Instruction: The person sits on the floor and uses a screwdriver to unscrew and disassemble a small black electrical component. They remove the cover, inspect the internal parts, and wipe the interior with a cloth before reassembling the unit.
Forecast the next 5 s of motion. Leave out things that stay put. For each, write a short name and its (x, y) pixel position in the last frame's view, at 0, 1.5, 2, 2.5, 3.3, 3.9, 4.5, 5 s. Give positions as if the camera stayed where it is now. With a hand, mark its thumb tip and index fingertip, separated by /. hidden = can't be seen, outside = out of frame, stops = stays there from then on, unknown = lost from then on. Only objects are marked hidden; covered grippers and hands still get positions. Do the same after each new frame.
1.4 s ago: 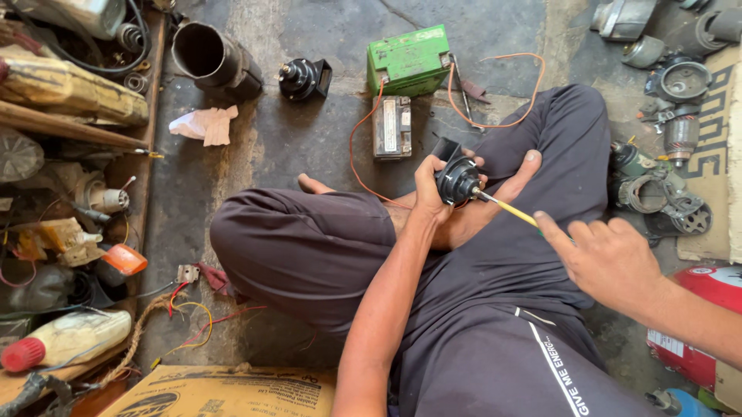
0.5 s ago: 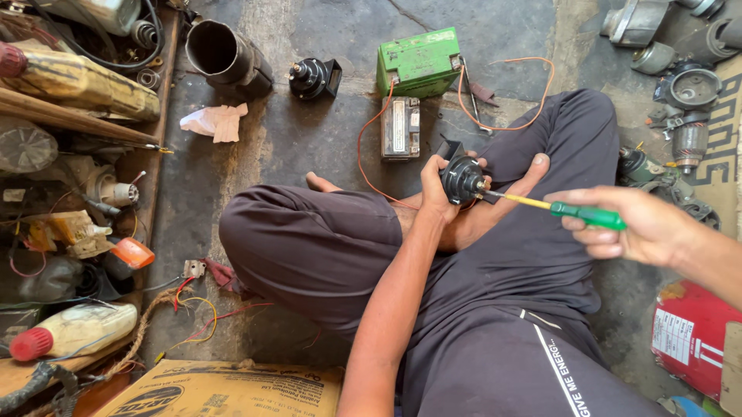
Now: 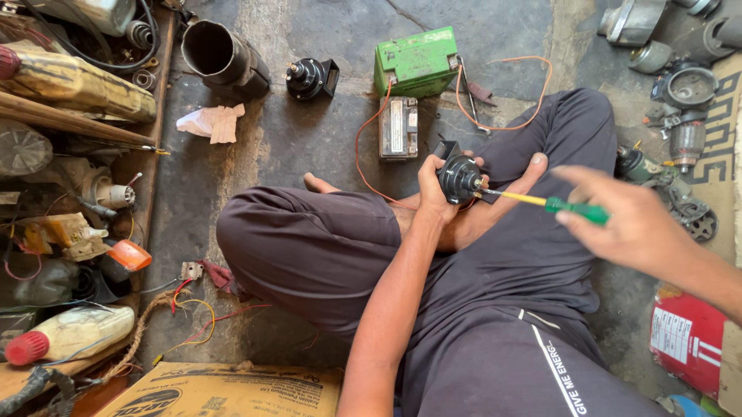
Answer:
green-handled screwdriver: (550, 204) (546, 187) (557, 193) (561, 186) (562, 186) (608, 145) (515, 69) (498, 70)
black horn body: (454, 174) (447, 169) (451, 169) (448, 169) (446, 164) (442, 161) (410, 146) (421, 120)
round black horn cover: (463, 181) (457, 175) (461, 176) (458, 175) (455, 172) (450, 169) (418, 154) (429, 128)
left hand: (444, 160)/(471, 153) (436, 157)/(463, 150) (437, 155)/(466, 147) (435, 155)/(466, 146) (430, 153)/(464, 142) (424, 152)/(459, 137) (388, 141)/(421, 115) (403, 114)/(438, 91)
right hand: (563, 221)/(561, 173) (569, 218)/(572, 198) (572, 191)/(598, 157) (519, 177)/(528, 164) (524, 176)/(530, 166) (574, 149)/(577, 139) (531, 75)/(533, 59) (469, 137)/(475, 115)

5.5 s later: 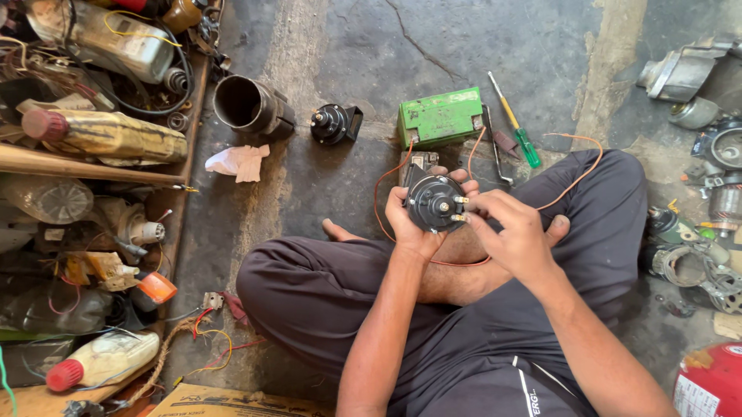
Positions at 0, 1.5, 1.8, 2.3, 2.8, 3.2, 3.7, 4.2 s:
black horn body: (428, 195) (449, 203) stops
round black horn cover: (437, 204) (463, 213) (463, 213) (461, 211) (457, 213) (453, 215) (459, 207) (461, 208)
left hand: (408, 186)/(443, 168) (435, 192)/(472, 180) (434, 192)/(470, 180) (434, 192)/(469, 179) (439, 192)/(472, 180) (439, 194)/(468, 184) (431, 189)/(467, 175) (434, 188)/(469, 179)
right hand: (467, 218)/(470, 204) (555, 173)/(546, 187) (523, 170)/(533, 192) (459, 214)/(463, 196) (450, 212)/(452, 204) (453, 208)/(456, 202) (506, 200)/(496, 196) (474, 248)/(453, 232)

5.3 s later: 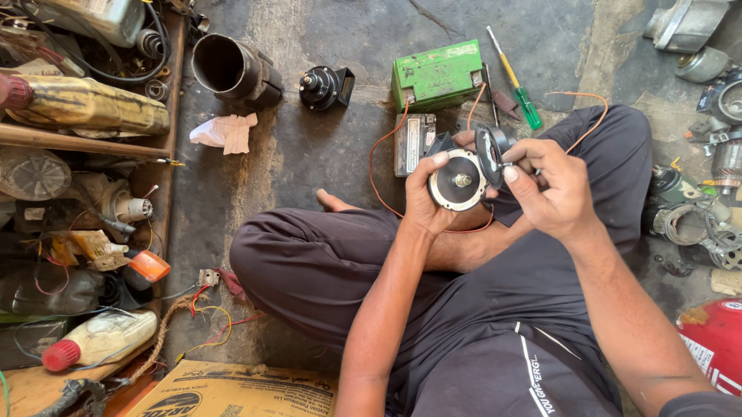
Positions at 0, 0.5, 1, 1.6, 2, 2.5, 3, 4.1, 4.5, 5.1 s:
black horn body: (452, 174) (454, 177) (455, 189) (454, 188) (455, 188) (454, 181) (444, 171) (451, 174) (449, 175) (435, 172)
round black horn cover: (490, 158) (499, 158) (497, 173) (488, 159) (486, 155) (512, 110) (481, 102) stops
white-rimmed diaphragm disc: (458, 181) (461, 186) (465, 206) (463, 199) (463, 197) (459, 190) (448, 181) (458, 184) (455, 185) (439, 180)
left hand: (442, 152)/(475, 136) (446, 164)/(475, 152) (460, 180)/(478, 165) (456, 167)/(484, 151) (456, 165)/(484, 161) (435, 157)/(468, 157) (411, 141)/(457, 147) (434, 151)/(459, 153) (430, 150)/(460, 150) (409, 147)/(443, 148)
right hand: (512, 170)/(514, 154) (537, 161)/(535, 147) (524, 152)/(520, 145) (545, 137)/(530, 132) (517, 142)/(488, 139) (520, 107)/(513, 111) (488, 90)/(495, 87) (440, 199)/(455, 166) (441, 208)/(450, 169) (457, 204)/(461, 165)

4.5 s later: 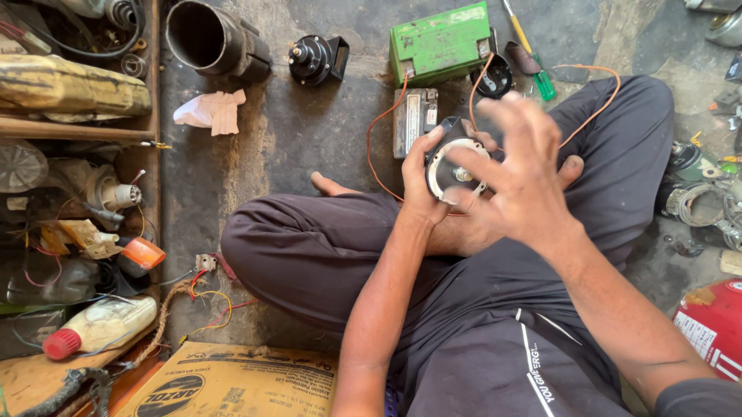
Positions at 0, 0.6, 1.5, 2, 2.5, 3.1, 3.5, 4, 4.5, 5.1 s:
black horn body: (453, 161) (438, 158) (434, 159) (442, 159) (434, 159) (448, 172) (434, 164) (436, 167) (420, 162) (435, 170)
white-rimmed diaphragm disc: (459, 173) (442, 167) (438, 167) (451, 170) (441, 171) (451, 185) (444, 175) (445, 180) (427, 169) (442, 182)
left hand: (433, 133)/(466, 133) (410, 130)/(447, 131) (399, 128)/(441, 129) (413, 135)/(449, 127) (395, 129)/(442, 131) (421, 132)/(464, 143) (402, 142)/(438, 132) (401, 146)/(436, 135) (378, 138)/(421, 129) (397, 134)/(449, 143)
right hand: (443, 201)/(454, 158) (461, 195)/(467, 152) (422, 234)/(426, 192) (422, 225)/(440, 169) (453, 225)/(452, 179) (465, 219)/(462, 164) (435, 247)/(445, 187) (417, 258)/(429, 186) (445, 249)/(450, 198) (456, 225)/(460, 170)

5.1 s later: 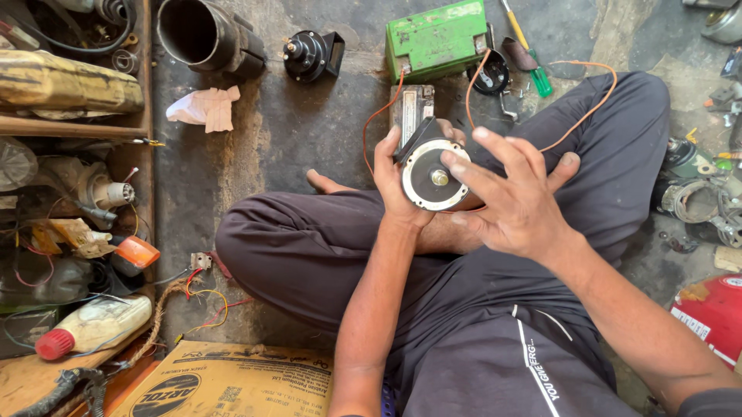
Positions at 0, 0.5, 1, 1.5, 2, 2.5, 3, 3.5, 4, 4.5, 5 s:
black horn body: (431, 164) (431, 164) (424, 161) (426, 159) (439, 157) (451, 174) (452, 179) (464, 194) (463, 187) (462, 180) (458, 171)
white-rimmed diaphragm disc: (438, 176) (439, 174) (448, 173) (446, 170) (459, 167) (455, 188) (453, 192) (462, 208) (462, 199) (463, 190) (461, 180)
left hand: (392, 128)/(445, 136) (392, 141)/(434, 131) (418, 166)/(432, 145) (405, 153)/(430, 136) (422, 149)/(446, 139) (416, 127)/(469, 139) (418, 127)/(471, 144) (457, 137)/(488, 161) (450, 134)/(479, 155) (436, 129)/(480, 146) (426, 131)/(467, 138)
right hand: (453, 220)/(456, 164) (455, 213)/(451, 189) (462, 209)/(456, 195) (454, 216)/(449, 196) (449, 221)/(448, 172) (491, 214)/(508, 159) (479, 212)/(479, 178) (498, 268)/(526, 256) (496, 254)/(508, 239) (462, 253)/(489, 247) (436, 266)/(455, 263)

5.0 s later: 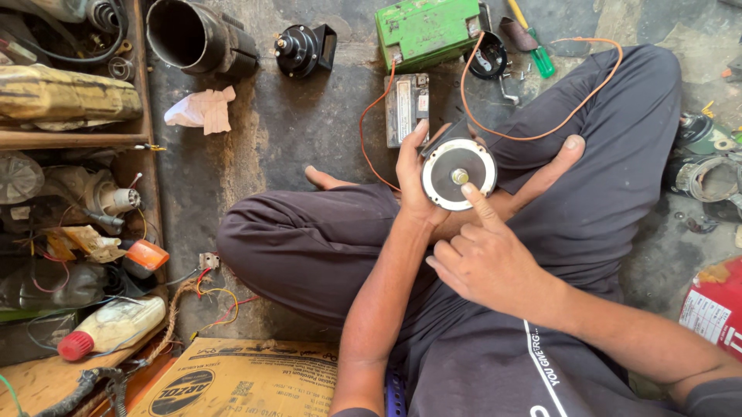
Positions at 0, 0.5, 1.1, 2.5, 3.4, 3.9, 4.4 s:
black horn body: (456, 166) (427, 154) (452, 163) (454, 177) (486, 179) (494, 178) (474, 177)
white-rimmed diaphragm disc: (459, 175) (447, 166) (476, 179) (552, 172) (579, 169) (586, 175) (576, 186)
left hand: (421, 126)/(464, 131) (408, 135)/(426, 122) (456, 151)/(448, 138) (409, 139)/(463, 141) (501, 158)/(483, 145) (511, 163)/(497, 141) (481, 141)/(461, 118)
right hand: (434, 263)/(454, 259) (461, 240)/(465, 243) (476, 154)/(473, 176) (562, 155)/(541, 162) (585, 156)/(568, 187) (601, 149)/(564, 170) (592, 146)/(551, 157)

